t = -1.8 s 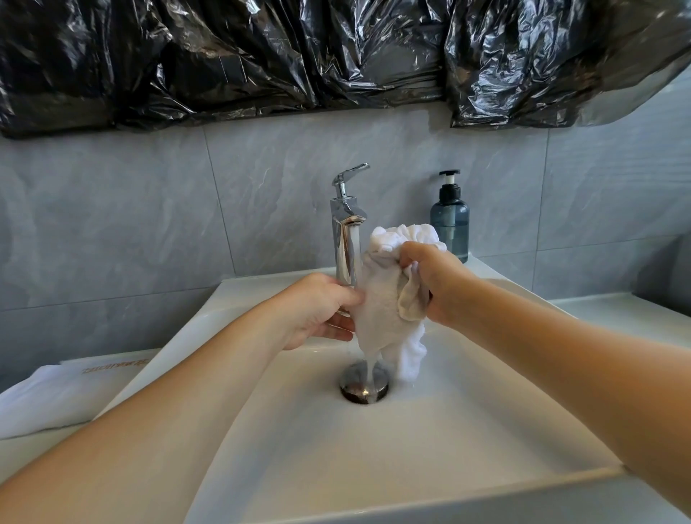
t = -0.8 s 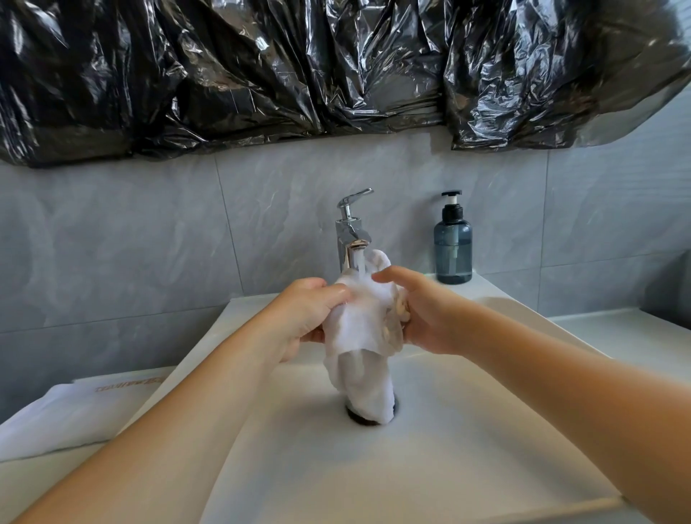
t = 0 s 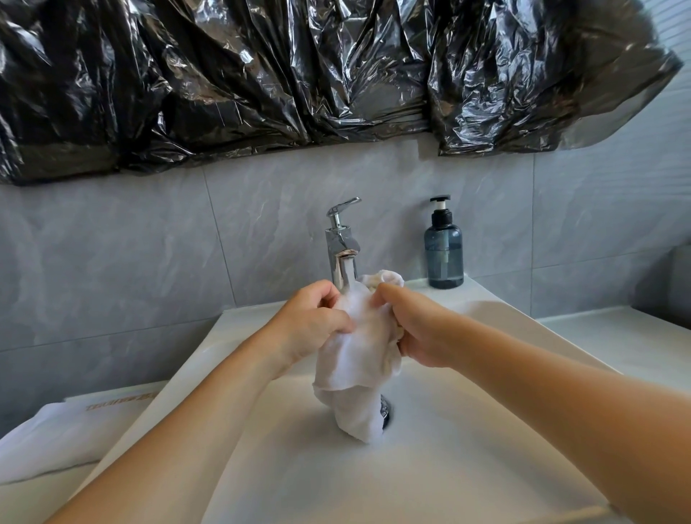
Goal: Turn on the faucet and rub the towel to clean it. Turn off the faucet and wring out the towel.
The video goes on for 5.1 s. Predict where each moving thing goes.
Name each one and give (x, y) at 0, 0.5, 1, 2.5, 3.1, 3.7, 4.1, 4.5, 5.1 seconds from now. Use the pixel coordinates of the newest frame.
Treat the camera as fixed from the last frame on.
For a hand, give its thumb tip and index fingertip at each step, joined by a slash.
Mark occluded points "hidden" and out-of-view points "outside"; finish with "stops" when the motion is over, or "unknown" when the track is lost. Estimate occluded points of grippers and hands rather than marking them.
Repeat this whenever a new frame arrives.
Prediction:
wet white towel: (360, 354) (360, 356) (362, 357) (465, 400) (484, 430) (484, 430) (484, 430) (483, 441) (308, 316)
left hand: (354, 324)/(338, 311) (358, 328)/(341, 314) (359, 330)/(341, 316) (462, 373)/(430, 364) (312, 231)/(333, 222) (312, 232)/(335, 213) (368, 408)/(382, 397) (392, 428)/(389, 421) (297, 254)/(277, 250)
right hand: (375, 297)/(368, 303) (374, 304)/(358, 300) (376, 311)/(358, 304) (460, 324)/(463, 333) (419, 238)/(405, 226) (389, 238)/(363, 210) (466, 389)/(481, 404) (433, 410)/(459, 420) (329, 373)/(347, 337)

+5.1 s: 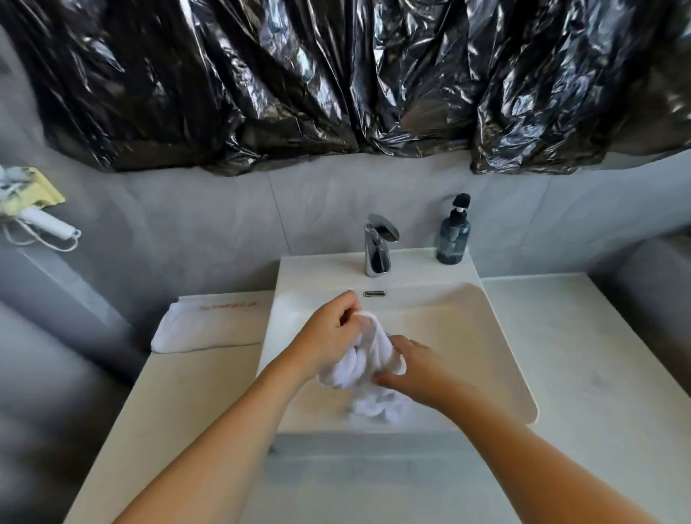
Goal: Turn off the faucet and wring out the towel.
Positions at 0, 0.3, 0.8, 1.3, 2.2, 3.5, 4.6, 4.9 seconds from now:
wet white towel: (367, 362) (334, 344) (311, 365) (320, 357) (318, 350) (319, 312) (316, 336) (312, 344)
left hand: (360, 318)/(351, 322) (326, 274)/(316, 284) (299, 326)/(300, 320) (321, 383)/(330, 385) (305, 277)/(314, 276) (226, 210)/(238, 217) (280, 258)/(298, 256) (317, 263)/(312, 268)
right hand: (372, 375)/(379, 340) (363, 389)/(373, 349) (330, 396)/(344, 370) (367, 378)/(360, 366) (345, 336)/(354, 339) (392, 225)/(374, 227) (343, 264)/(328, 242) (323, 277)/(331, 240)

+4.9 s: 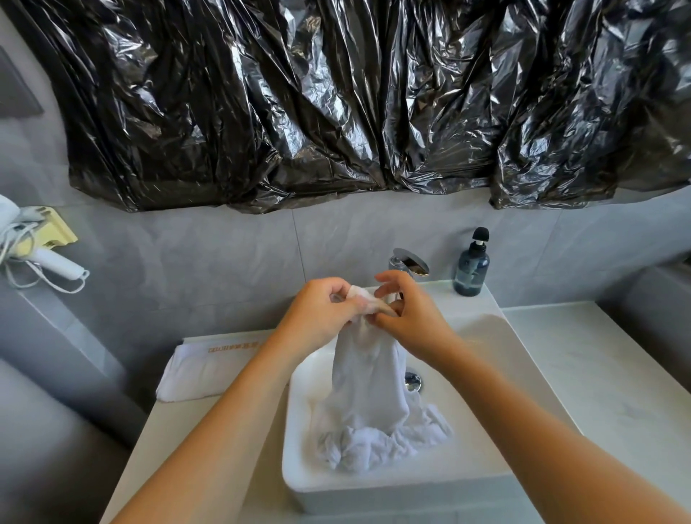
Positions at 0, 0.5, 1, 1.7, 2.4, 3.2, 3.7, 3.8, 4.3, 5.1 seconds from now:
wet white towel: (370, 387) (387, 398) (433, 404) (421, 399) (424, 403) (417, 397) (408, 397) (408, 393) (414, 385) (408, 391)
left hand: (370, 300)/(361, 305) (344, 280)/(333, 282) (379, 355)/(368, 337) (352, 362)/(363, 345) (372, 356)/(358, 360) (349, 380)/(343, 371) (324, 337)/(328, 326) (315, 335)/(323, 327) (343, 363)/(338, 352) (348, 335)/(348, 327)
right hand: (367, 314)/(374, 276) (369, 352)/(374, 345) (418, 347)/(421, 345) (380, 365)/(382, 358) (374, 370)/(380, 368) (370, 355)/(372, 354) (348, 384)/(339, 374) (344, 379)/(347, 373) (352, 355)/(352, 349) (354, 384)/(362, 378)

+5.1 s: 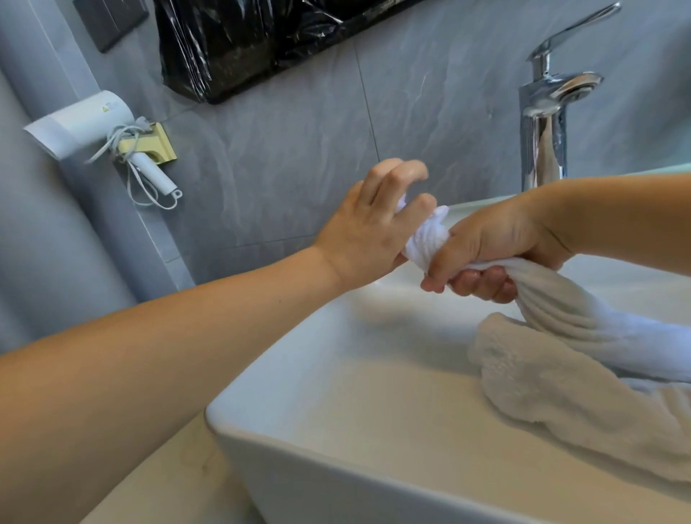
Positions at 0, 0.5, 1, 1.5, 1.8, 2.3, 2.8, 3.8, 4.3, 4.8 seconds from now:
wet white towel: (578, 340) (568, 339) (574, 344) (582, 354) (596, 349) (509, 406) (498, 402) (449, 359) (388, 338) (477, 359)
left hand: (425, 214)/(425, 196) (380, 231)/(414, 218) (411, 275)/(401, 275) (426, 337)/(398, 323) (405, 286)/(390, 273) (292, 318)/(299, 297) (348, 368)/(291, 346) (277, 337)/(268, 344) (240, 358)/(257, 333) (262, 312)/(278, 287)
right hand: (430, 299)/(449, 288) (431, 307)/(456, 294) (430, 260)/(438, 254) (421, 280)/(425, 269) (419, 275)/(430, 257) (392, 331)/(411, 333) (363, 289)/(378, 285) (510, 417)/(501, 389) (427, 374)/(435, 378) (398, 352)/(400, 322)

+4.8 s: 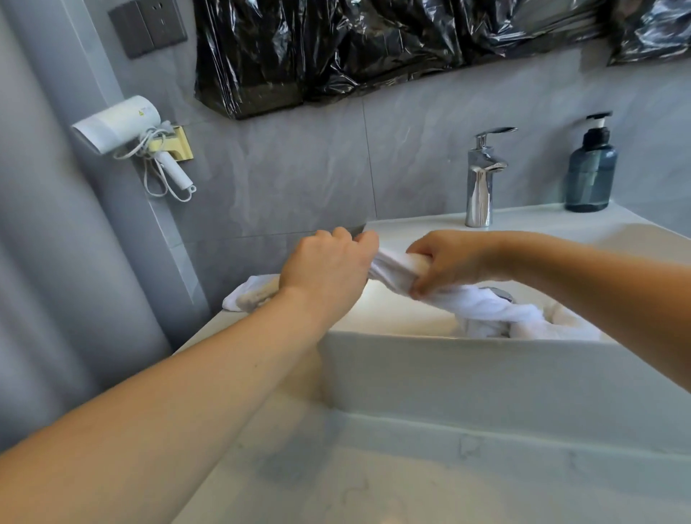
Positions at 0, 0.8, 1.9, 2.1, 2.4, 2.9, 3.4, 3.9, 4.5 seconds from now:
wet white towel: (448, 297) (453, 296) (420, 281) (423, 288) (451, 296) (450, 298) (449, 319) (511, 298) (404, 297)
left hand: (333, 279)/(345, 264) (328, 267)/(352, 252) (382, 289)/(390, 269) (387, 284)/(379, 282) (388, 289)/(384, 295) (386, 283)/(380, 283) (383, 295)/(381, 298) (386, 295)/(383, 300) (361, 285)/(370, 282)
right hand: (413, 295)/(411, 282) (402, 298)/(397, 291) (415, 303)/(425, 297) (442, 313)/(438, 300) (507, 325)/(494, 315) (481, 337)/(484, 310) (506, 347)/(514, 341) (589, 255)/(615, 253) (408, 336)/(421, 325)

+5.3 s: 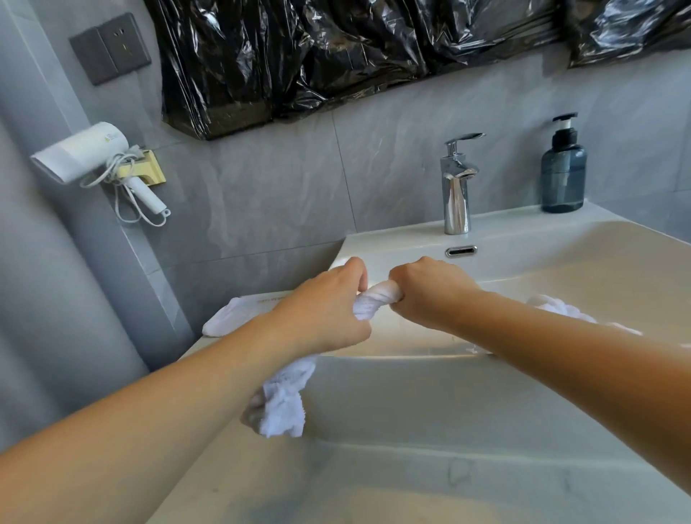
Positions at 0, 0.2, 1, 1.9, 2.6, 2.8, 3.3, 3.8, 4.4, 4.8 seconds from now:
wet white towel: (378, 297) (381, 301) (302, 375) (414, 303) (435, 320) (440, 317) (409, 302) (409, 301) (482, 320) (420, 309)
left hand: (365, 317)/(361, 292) (364, 302)/(359, 293) (368, 342)/(352, 344) (380, 302)/(384, 281) (377, 315)/(366, 319) (368, 311)/(359, 317) (376, 303)/(376, 289) (400, 326)/(376, 319) (394, 307)/(387, 314) (389, 318)/(384, 318)
right hand: (396, 291)/(406, 295) (375, 309)/(394, 317) (376, 309)/(388, 313) (401, 337)/(418, 322) (563, 316)/(554, 317) (658, 320)/(612, 296) (421, 347)/(413, 328) (426, 291)/(425, 292) (440, 328)/(461, 314) (427, 335)/(435, 327)

